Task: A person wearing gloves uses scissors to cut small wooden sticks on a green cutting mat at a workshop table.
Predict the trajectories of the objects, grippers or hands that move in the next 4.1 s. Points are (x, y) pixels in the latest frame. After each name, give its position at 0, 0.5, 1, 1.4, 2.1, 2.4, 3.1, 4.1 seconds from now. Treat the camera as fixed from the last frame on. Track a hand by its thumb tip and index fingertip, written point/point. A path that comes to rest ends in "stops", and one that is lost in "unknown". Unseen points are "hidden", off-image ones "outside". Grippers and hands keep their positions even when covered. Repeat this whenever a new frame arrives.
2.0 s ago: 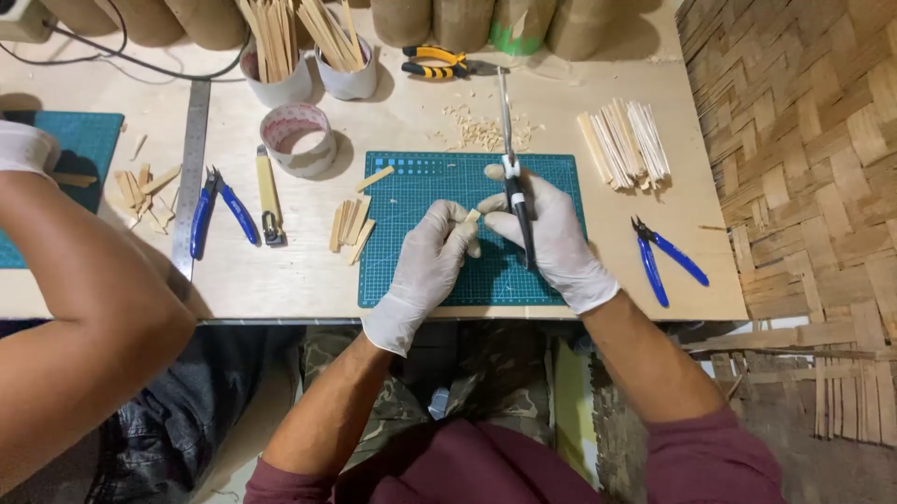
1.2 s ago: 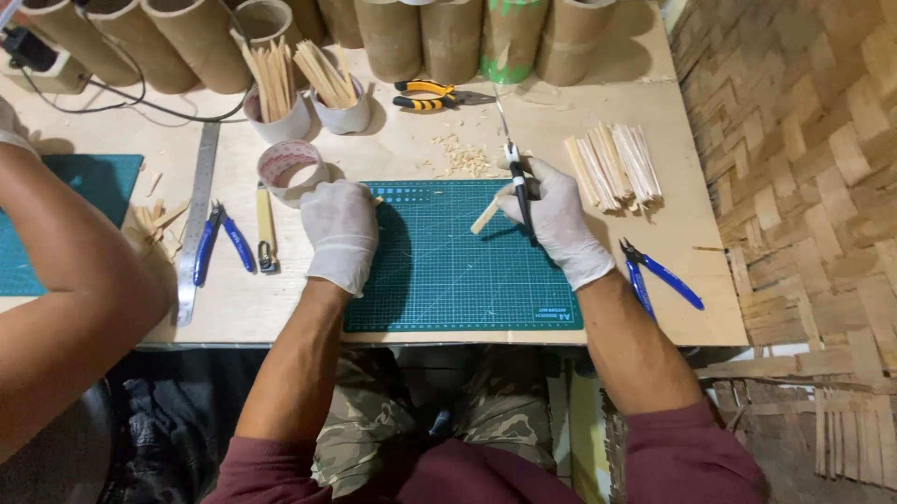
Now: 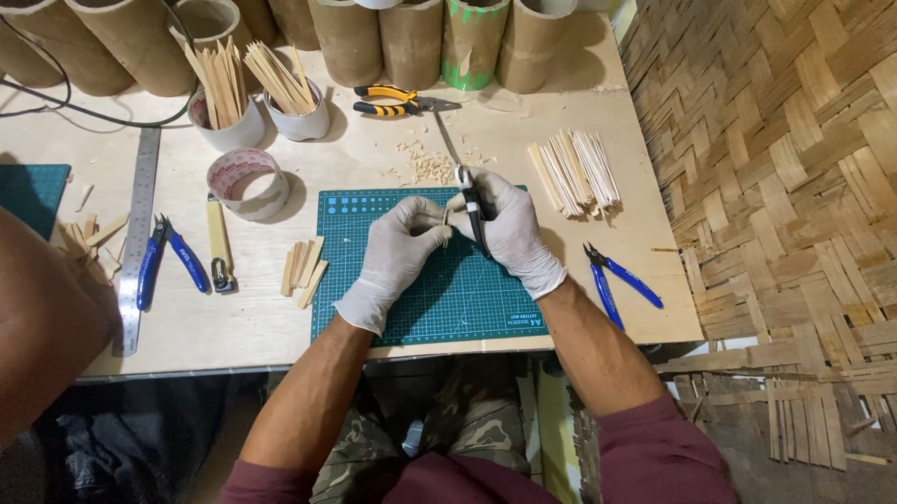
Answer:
black and white scissors: (465, 185) (456, 189) (424, 200) (452, 171) (470, 164) (471, 163) (458, 176) (451, 179)
short flat wooden stick: (447, 217) (438, 258) stops
short flat wooden stick: (437, 218) (421, 205) (389, 206) (400, 194) (444, 220) (439, 218) (447, 203) (445, 206)
short flat wooden stick: (448, 216) (436, 228) (435, 236) (441, 229) (448, 216) (444, 216) (450, 204) (448, 207)
left hand: (459, 232)/(445, 215) (434, 216)/(429, 199) (386, 197)/(390, 189) (406, 204)/(407, 192) (447, 224)/(451, 207) (443, 217)/(446, 202) (448, 215)/(447, 198) (448, 222)/(449, 208)
right hand: (446, 216)/(455, 175) (447, 227)/(446, 186) (434, 223)/(432, 177) (444, 210)/(451, 159) (447, 207)/(464, 165) (447, 210)/(458, 162) (444, 211)/(459, 159) (444, 214)/(453, 154)

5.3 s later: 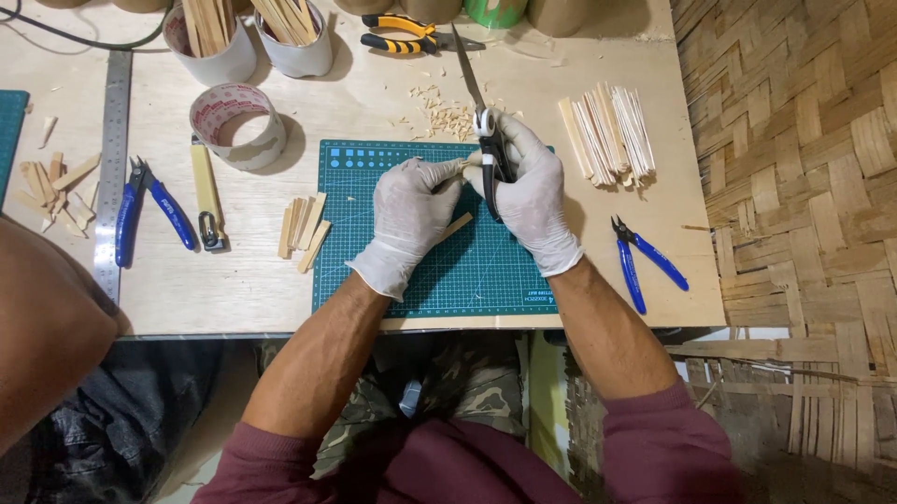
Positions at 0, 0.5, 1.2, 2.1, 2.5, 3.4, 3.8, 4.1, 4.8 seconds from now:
black and white scissors: (485, 129) (483, 138) (499, 133) (462, 148) (462, 148) (484, 127) (473, 131) (476, 135) (466, 202)
short flat wooden stick: (467, 165) (470, 168) (475, 174) (453, 188) (456, 185) (463, 174) (463, 171) (469, 181) (453, 291)
short flat wooden stick: (469, 164) (471, 167) (476, 171) (456, 188) (457, 185) (463, 174) (463, 171) (469, 181) (453, 296)
left hand: (462, 180)/(465, 165) (464, 183)/(462, 174) (472, 193)/(473, 175) (452, 197)/(453, 186) (460, 200)/(459, 193) (464, 185)/(454, 204) (467, 185)/(461, 197) (470, 194)/(468, 194) (473, 293)/(475, 301)
right hand: (463, 170)/(485, 113) (462, 174)/(483, 111) (478, 172)/(495, 116) (467, 179)/(467, 121) (466, 181)/(465, 123) (471, 173)/(498, 97) (468, 172)/(485, 98) (466, 178)/(478, 106) (450, 265)/(459, 237)

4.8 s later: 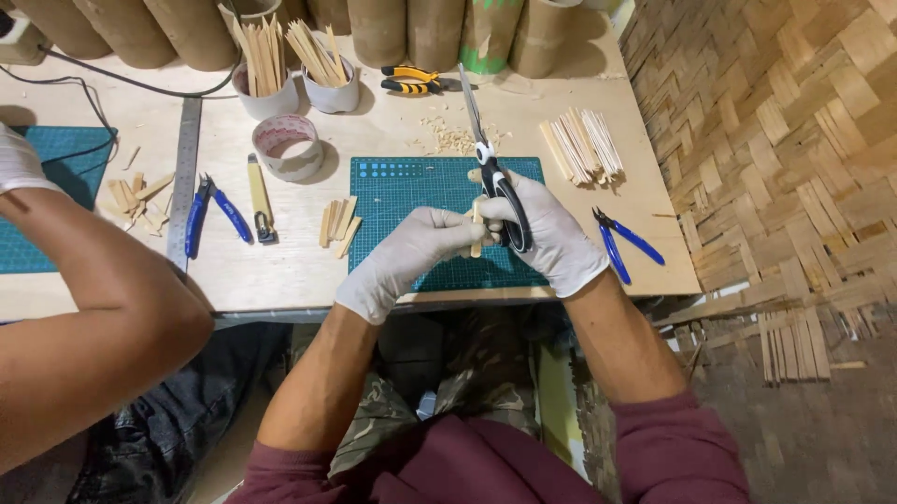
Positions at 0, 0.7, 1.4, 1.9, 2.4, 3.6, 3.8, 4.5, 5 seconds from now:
black and white scissors: (485, 157) (479, 221) (503, 252) (494, 312) (481, 320) (460, 312) (460, 316) (458, 322) (458, 324)
short flat wooden stick: (476, 231) (456, 269) (465, 289) (460, 293) (447, 294) (431, 298) (428, 307) (429, 321) (428, 321)
short flat wooden stick: (476, 235) (453, 272) (464, 289) (458, 292) (441, 292) hidden hidden hidden hidden
left hand: (493, 230)/(494, 241) (455, 281)/(458, 259) (467, 293)/(467, 300) (452, 297)/(463, 310) (436, 296)/(452, 306) (418, 295)/(435, 309) (422, 298)/(435, 317) (432, 315)/(441, 332) (430, 314)/(441, 332)
right hand: (474, 208)/(480, 187) (454, 268)/(463, 224) (468, 287)/(483, 249) (496, 358)/(465, 322) (481, 373)/(469, 331) (462, 363)/(446, 311) (462, 366)/(447, 313) (457, 374)/(448, 325) (462, 379)/(448, 326)

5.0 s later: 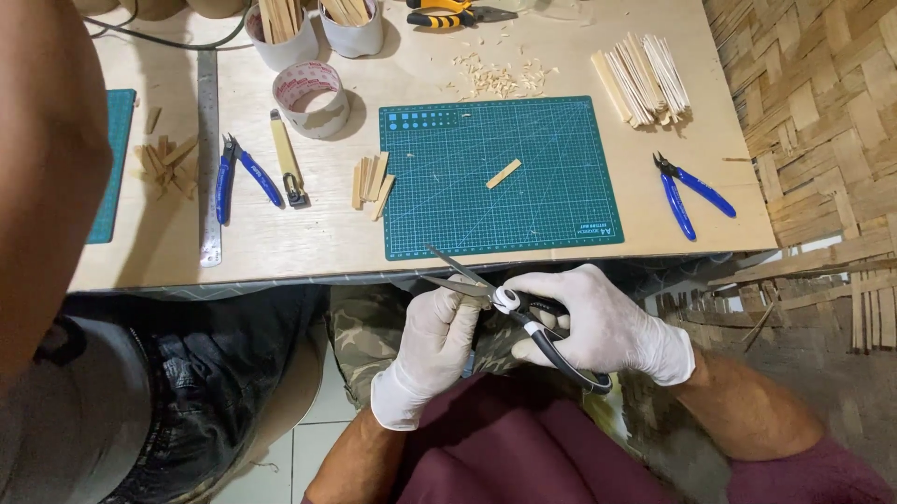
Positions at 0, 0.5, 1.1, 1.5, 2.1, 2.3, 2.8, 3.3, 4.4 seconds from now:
black and white scissors: (506, 300) (509, 307) (550, 260) (620, 179) (682, 126) (708, 108) (762, 92) (776, 90) (589, 142)
short flat wooden stick: (503, 174) (503, 174) (503, 174) (503, 174) (503, 174) (503, 174) (503, 174) (508, 170) (480, 128)
short flat wooden stick: (472, 295) (474, 299) (473, 283) (464, 258) (381, 176) (384, 169) (380, 176) (377, 184) (377, 184)
short flat wooden stick: hidden hidden (473, 283) (465, 258) hidden hidden hidden hidden hidden
left hand: (477, 292)/(488, 310) (482, 295)/(494, 311) (467, 284)/(483, 299) (457, 263)/(473, 256) (391, 187)/(389, 179) (389, 175)/(381, 162) (465, 185)/(459, 167) (502, 174)/(492, 171) (478, 137)/(482, 128)
right hand: (513, 357)/(496, 302) (521, 357)/(506, 306) (522, 310)/(512, 256) (550, 208)/(560, 158) (584, 158)/(598, 147) (584, 157)/(602, 147) (615, 145)/(642, 113) (601, 141)/(644, 119) (661, 84)/(668, 74)

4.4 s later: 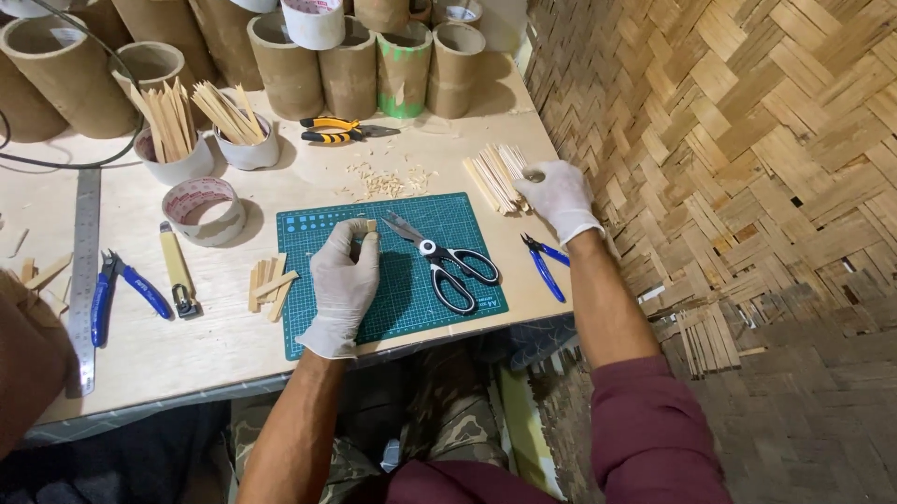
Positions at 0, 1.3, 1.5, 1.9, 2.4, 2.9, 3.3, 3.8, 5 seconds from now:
long wooden popsicle stick: hidden hidden hidden hidden (528, 161) (411, 200) (379, 211) (379, 220) (338, 219)
right hand: (516, 181)/(522, 174) (519, 185)/(515, 183) (532, 182)/(531, 178) (532, 183)/(535, 179) (543, 175)/(535, 169) (421, 215)/(406, 204) (381, 232)/(375, 223) (392, 231)/(378, 224) (373, 240)/(372, 233)

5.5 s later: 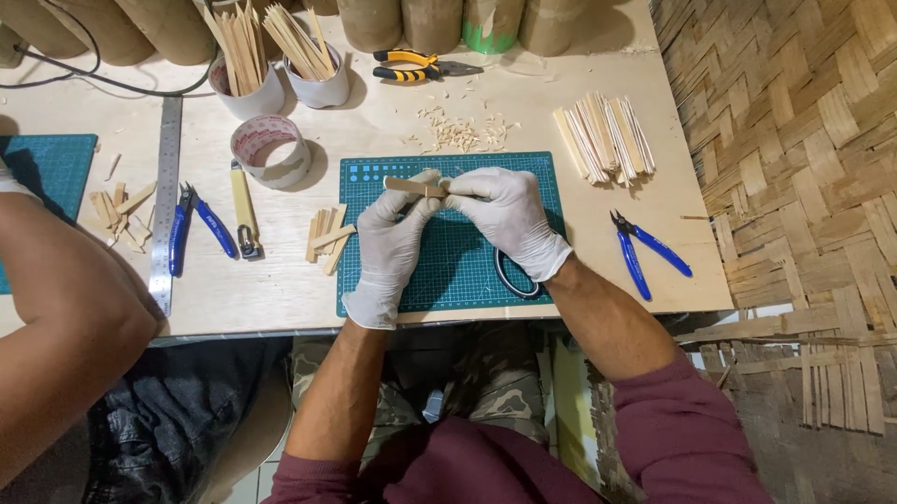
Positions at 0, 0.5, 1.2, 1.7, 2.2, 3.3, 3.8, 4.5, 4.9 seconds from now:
black and white scissors: (510, 269) (510, 269) (510, 269) (510, 269) (510, 269) (510, 269) (485, 233) (550, 215) (541, 259)
short flat wooden stick: (433, 193) (430, 191) (409, 189) (413, 187) (419, 187) (423, 234) (417, 224) (417, 225) (422, 229)
long wooden popsicle stick: (419, 188) (409, 187) (385, 173) (393, 174) (406, 170) (413, 208) (417, 199) (423, 202) (430, 203)
left hand: (450, 194)/(439, 174) (442, 192)/(436, 179) (408, 174)/(410, 181) (417, 176)/(420, 192) (426, 184)/(426, 184) (422, 231)/(429, 222) (417, 222)/(423, 220) (418, 224)/(424, 229) (419, 225)/(429, 228)
right hand: (446, 194)/(441, 188) (442, 194)/(438, 189) (429, 200)/(425, 186) (424, 216)/(425, 190) (432, 191)/(433, 188) (448, 266)/(451, 240) (511, 270)/(520, 224) (607, 260)/(539, 212) (548, 311)/(538, 251)

